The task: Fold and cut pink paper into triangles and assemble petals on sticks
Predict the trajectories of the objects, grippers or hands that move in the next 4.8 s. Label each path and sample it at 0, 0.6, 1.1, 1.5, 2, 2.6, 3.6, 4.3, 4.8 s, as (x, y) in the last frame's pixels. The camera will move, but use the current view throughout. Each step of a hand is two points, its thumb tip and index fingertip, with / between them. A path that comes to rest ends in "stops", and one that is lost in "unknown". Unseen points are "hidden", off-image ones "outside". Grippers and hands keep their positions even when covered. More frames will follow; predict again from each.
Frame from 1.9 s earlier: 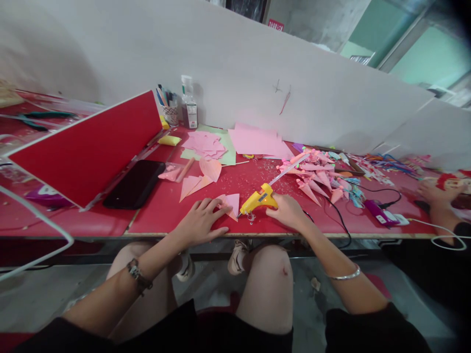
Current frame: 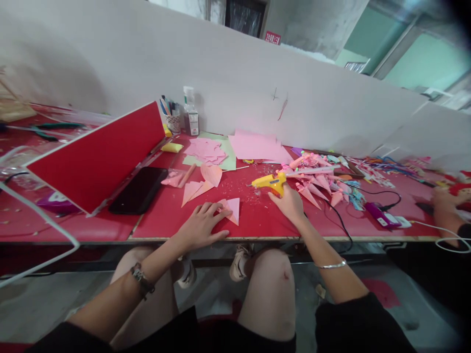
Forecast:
yellow hot glue gun: (272, 182) (287, 180) stops
folded pink paper cone: (231, 209) (231, 209) (234, 197) (239, 178) (236, 172) (232, 177) (235, 173) (231, 166) (231, 166)
left hand: (228, 230)/(231, 212) (224, 208)/(223, 200) (223, 195)/(227, 185) (231, 175)/(233, 165) (233, 168)/(233, 154) (229, 172)/(228, 153) (234, 173)/(228, 179) (230, 167)/(223, 173) (230, 167)/(225, 172)
right hand: (272, 193)/(278, 186) (289, 189)/(289, 186) (294, 199)/(293, 197) (266, 188)/(261, 191) (240, 172)/(236, 175) (233, 174)/(232, 181) (234, 177)/(236, 182) stops

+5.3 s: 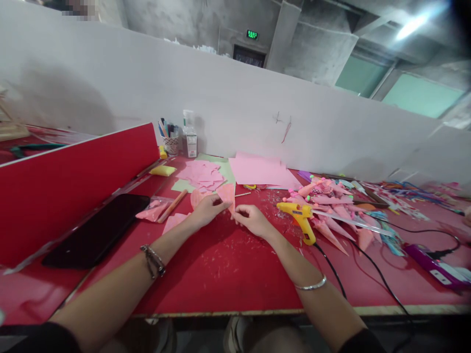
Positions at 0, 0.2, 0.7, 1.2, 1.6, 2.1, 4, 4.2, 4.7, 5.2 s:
folded pink paper cone: (228, 195) (227, 194) (222, 191) (226, 194) (227, 194) (231, 196) (172, 212) stops
pink paper square: (197, 198) (197, 198) (197, 198) (197, 198) (197, 198) (197, 198) (197, 198) (204, 203) (215, 186) (227, 248)
left hand: (231, 202)/(224, 211) (230, 201)/(222, 210) (226, 196)/(219, 204) (229, 199)/(223, 208) (229, 199)/(224, 208) (234, 201)/(227, 211) (187, 196)/(183, 189) (197, 195)/(196, 189) (210, 181)/(211, 179) (214, 253)/(217, 257)
right hand: (233, 215)/(233, 222) (233, 215)/(232, 221) (242, 204)/(238, 210) (239, 203)/(241, 216) (232, 214)/(232, 224) (231, 210)/(234, 226) (230, 217)/(228, 228) (230, 217)/(227, 228) (222, 210)/(231, 191) (244, 252)/(243, 254)

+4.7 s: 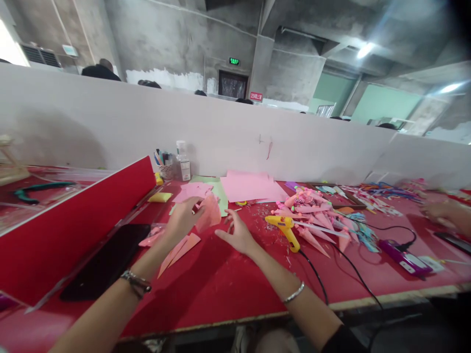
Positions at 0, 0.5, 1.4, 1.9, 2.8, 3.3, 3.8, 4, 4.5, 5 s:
pink paper square: (208, 213) (222, 263) (226, 271) (226, 269) (226, 272) stops
left hand: (205, 206)/(205, 204) (212, 271)/(215, 274) (221, 290)/(223, 285) (222, 281)/(218, 286) (223, 286)/(217, 289) (220, 280)/(214, 286) (219, 278)/(211, 289) (218, 279)/(210, 289) (218, 280)/(210, 289) (213, 276)/(209, 283)
right hand: (217, 231)/(224, 212) (238, 266)/(238, 268) (246, 283)/(246, 289) (245, 280)/(245, 283) (243, 285)/(245, 288) (242, 278)/(245, 284) (242, 277)/(245, 284) (245, 278)/(245, 283) (256, 279)/(245, 275) (240, 304)/(232, 283)

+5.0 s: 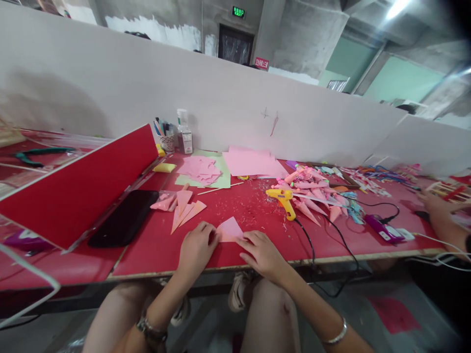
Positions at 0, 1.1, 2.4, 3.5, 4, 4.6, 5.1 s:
pink paper square: (230, 230) (229, 231) (231, 234) (230, 253) (228, 248) (224, 249) (228, 247)
left hand: (218, 235)/(214, 239) (223, 239)/(215, 244) (211, 256)/(220, 246) (219, 265)/(220, 261) (216, 258)/(212, 258) (209, 253)/(203, 259) (199, 263)/(221, 256)
right hand: (241, 255)/(235, 240) (240, 238)/(242, 242) (260, 237)/(247, 229) (233, 273)/(224, 252) (229, 256)/(231, 257) (228, 248)/(237, 254) (228, 247)/(235, 253)

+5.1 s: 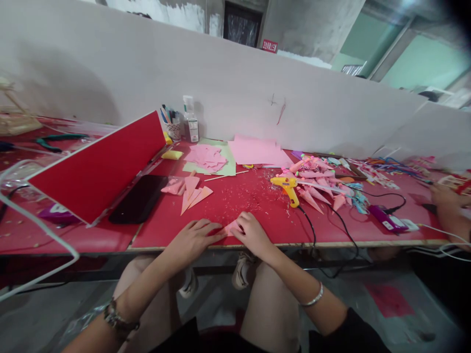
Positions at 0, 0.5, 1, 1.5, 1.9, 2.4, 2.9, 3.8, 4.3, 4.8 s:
yellow hot glue gun: (286, 186) (286, 186) (286, 186) (286, 186) (286, 186) (286, 186) (286, 186) (269, 206) (265, 209) (265, 208)
pink paper square: (233, 228) (227, 231) (232, 229) (229, 230) (227, 224) (235, 226) (234, 220) (230, 214) stops
left hand: (206, 241)/(226, 236) (199, 245)/(212, 241) (194, 243)/(213, 240) (193, 247)/(213, 241) (200, 250)/(214, 233) (227, 258)/(238, 236) (232, 249)/(238, 225) (232, 242)/(232, 220) stops
right hand: (232, 228)/(239, 234) (226, 245)/(216, 231) (243, 255)/(236, 233) (241, 238)/(234, 225) (235, 229)/(226, 223) (253, 222)/(244, 227) (292, 203)/(301, 190) (270, 215)/(279, 204) (273, 218)/(276, 208) (274, 218)/(276, 206)

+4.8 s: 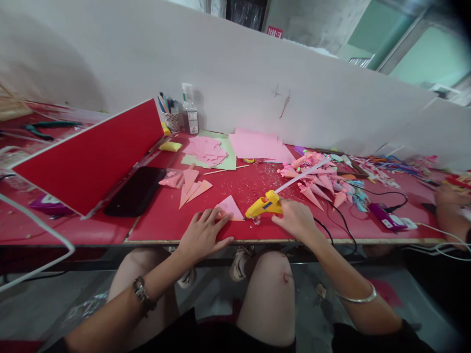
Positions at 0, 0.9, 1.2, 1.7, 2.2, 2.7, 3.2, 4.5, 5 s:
yellow hot glue gun: (266, 204) (263, 201) (260, 199) (256, 195) (251, 190) (249, 189) (258, 197) (282, 178) (284, 177)
pink paper square: (230, 209) (231, 209) (230, 209) (230, 209) (230, 209) (230, 210) (230, 209) (229, 208) (224, 185)
left hand: (231, 237)/(231, 215) (232, 237)/(232, 214) (232, 237)/(232, 214) (231, 237)/(231, 215) (232, 237)/(232, 215) (232, 237)/(232, 214) (232, 237)/(233, 214) (221, 215)/(216, 208) (217, 193)/(209, 195)
right hand: (275, 214)/(277, 202) (272, 211)/(273, 199) (268, 208)/(271, 198) (265, 204)/(266, 194) (260, 201)/(262, 190) (258, 200)/(261, 190) (268, 209)/(269, 198) (283, 188)/(286, 183) (297, 198)/(292, 197)

